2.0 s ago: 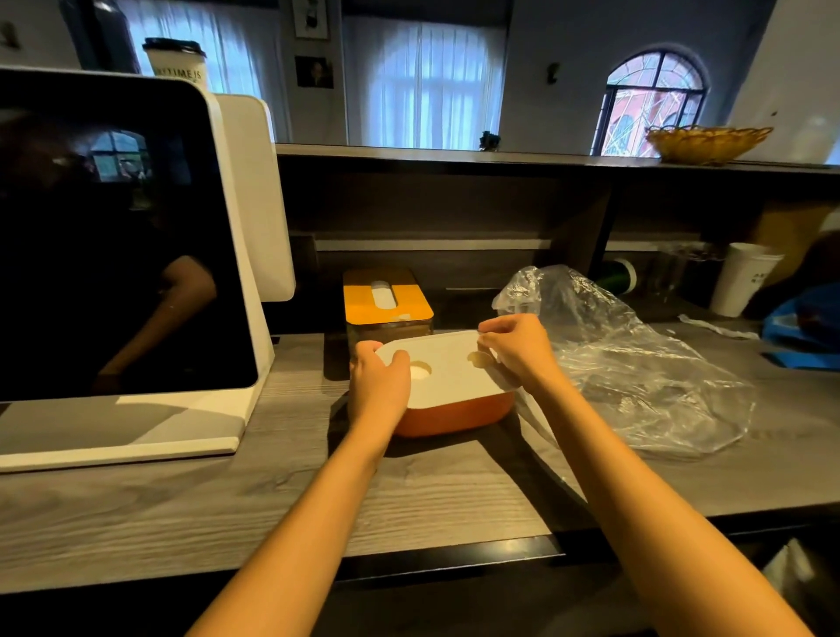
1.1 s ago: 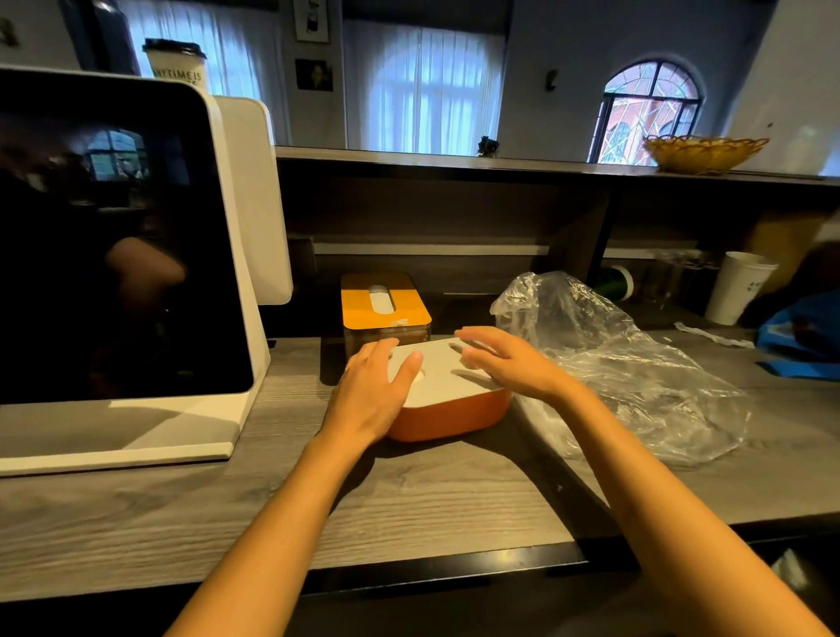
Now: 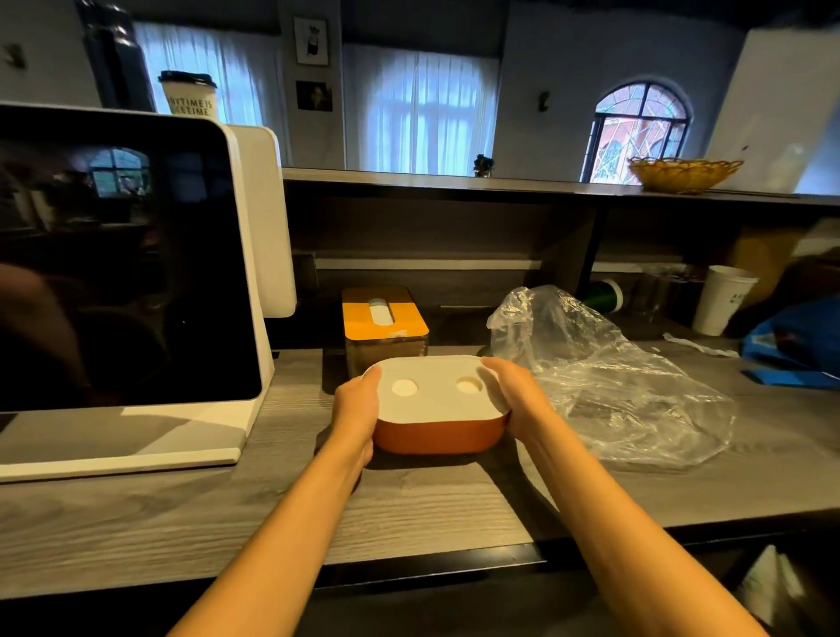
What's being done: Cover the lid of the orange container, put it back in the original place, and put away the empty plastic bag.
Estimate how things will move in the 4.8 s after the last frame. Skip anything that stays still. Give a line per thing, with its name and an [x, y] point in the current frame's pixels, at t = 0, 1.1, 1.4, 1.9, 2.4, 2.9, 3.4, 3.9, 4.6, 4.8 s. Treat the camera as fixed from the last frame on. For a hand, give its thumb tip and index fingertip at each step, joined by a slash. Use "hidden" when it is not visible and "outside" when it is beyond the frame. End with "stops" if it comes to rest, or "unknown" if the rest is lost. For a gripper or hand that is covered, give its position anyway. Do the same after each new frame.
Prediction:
orange container: [440, 431] [436, 414] [437, 416] [443, 433] [494, 390] [511, 302] [486, 298] [483, 315] [479, 307] [481, 305]
white lid with two round recesses: [437, 387] [434, 411] [435, 411] [437, 389] [492, 344] [488, 312] hidden hidden hidden hidden
left hand: [375, 366]/[386, 372] [385, 364]/[394, 360] [383, 365]/[398, 363] [389, 353]/[400, 371] [445, 340]/[439, 342] [470, 264]/[494, 280] [463, 292]/[466, 299] [440, 303]/[449, 311] [462, 282]/[464, 291] [450, 268]/[453, 267]
right hand: [478, 365]/[474, 373] [475, 357]/[462, 366] [484, 348]/[464, 378] [490, 363]/[480, 373] [544, 333]/[539, 334] [496, 272]/[536, 248] [477, 302]/[493, 262] [473, 308]/[487, 302] [495, 288]/[485, 300] [484, 282]/[468, 287]

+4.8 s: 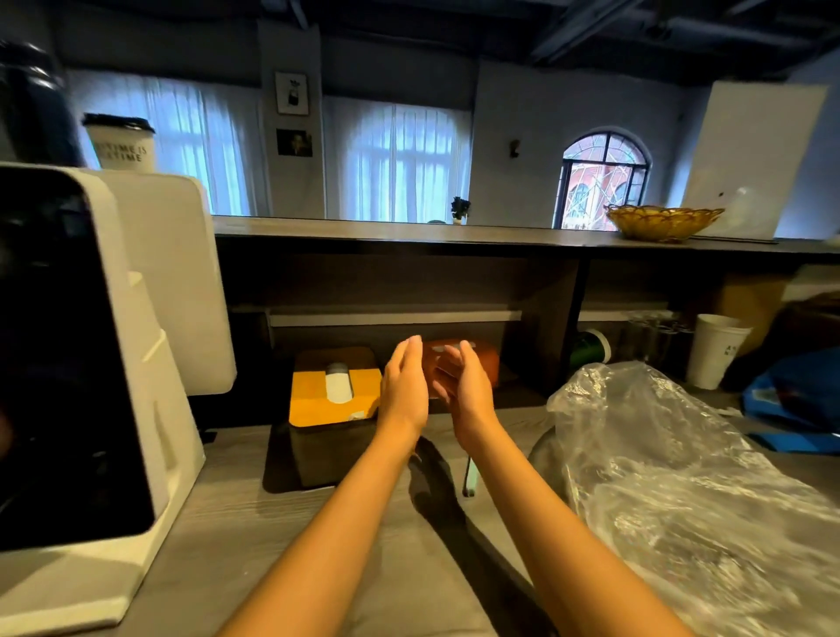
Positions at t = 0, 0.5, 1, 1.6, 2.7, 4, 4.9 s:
tissue box with yellow top: [336, 412] [332, 412] [368, 403] [353, 374] [363, 367] stops
clear plastic bag: [696, 499] [696, 499] [696, 499] [696, 499] [696, 499] [435, 537] [339, 498]
light blue sealing clip: [470, 475] [470, 475] [470, 475] [470, 475] [470, 475] hidden outside
left hand: [415, 336]/[420, 331] [292, 404]/[283, 396] [288, 400]/[280, 404] [296, 373]/[284, 376] [571, 400]/[540, 359] [464, 495]/[462, 478] [296, 492]/[280, 536]
right hand: [457, 347]/[439, 351] [347, 412]/[400, 408] [426, 372]/[455, 376] [396, 360]/[424, 377] [638, 427]/[660, 406] [462, 430]/[449, 437] [394, 548]/[352, 551]

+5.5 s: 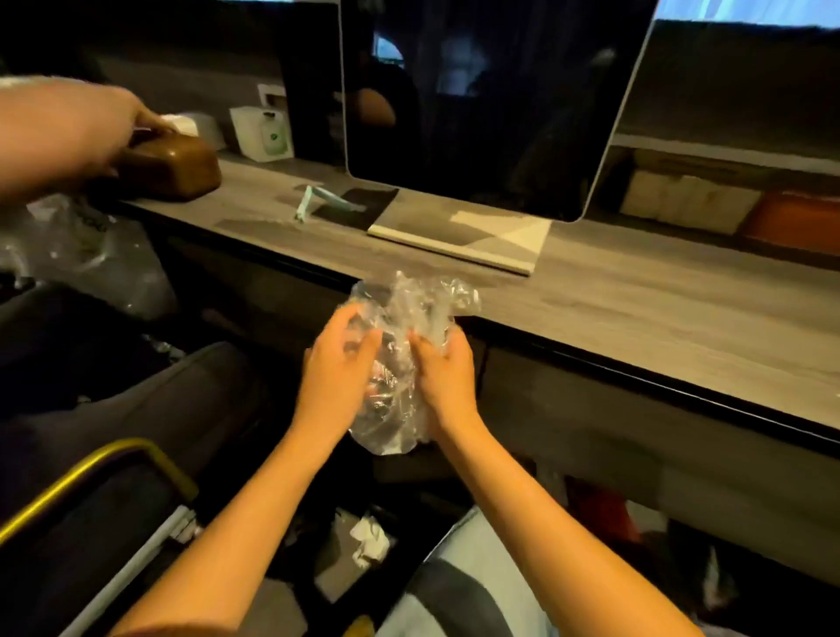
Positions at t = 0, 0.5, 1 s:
clear plastic bag: [398, 361] [333, 472] [310, 511]
left hand: [378, 329]/[375, 319] [271, 444]/[291, 458] [266, 469]/[285, 482]
right hand: [409, 332]/[409, 321] [310, 442]/[309, 443] [286, 488]/[287, 490]

